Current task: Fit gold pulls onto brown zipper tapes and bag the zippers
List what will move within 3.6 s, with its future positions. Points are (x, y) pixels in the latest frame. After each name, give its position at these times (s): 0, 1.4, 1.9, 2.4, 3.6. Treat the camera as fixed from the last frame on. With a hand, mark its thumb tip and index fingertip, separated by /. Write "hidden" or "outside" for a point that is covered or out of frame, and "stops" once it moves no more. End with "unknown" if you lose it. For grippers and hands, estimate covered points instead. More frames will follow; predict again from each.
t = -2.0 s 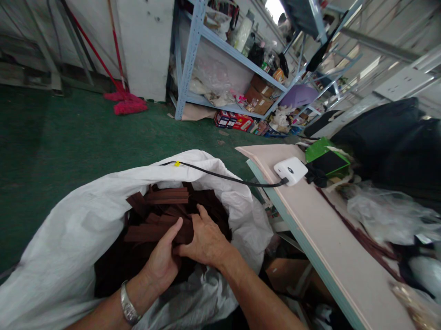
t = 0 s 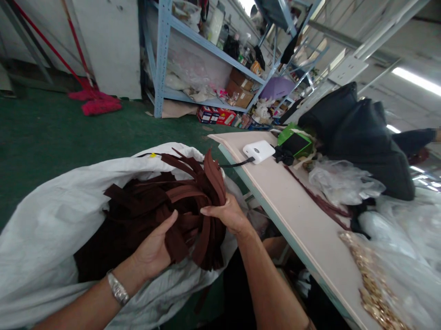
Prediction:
bundle of brown zipper tapes: (207, 205) (220, 194) (228, 195) (226, 197) (200, 201)
few loose brown zipper tapes: (171, 229) (121, 207) (102, 207) (107, 209) (115, 211)
left hand: (182, 214)/(190, 215) (122, 202)/(122, 197) (95, 209)/(102, 200) (115, 222)/(123, 219) (198, 225)/(206, 207)
right hand: (200, 211)/(201, 196) (210, 200)/(211, 196) (222, 198)/(226, 186) (218, 200)/(220, 191) (192, 207)/(192, 197)

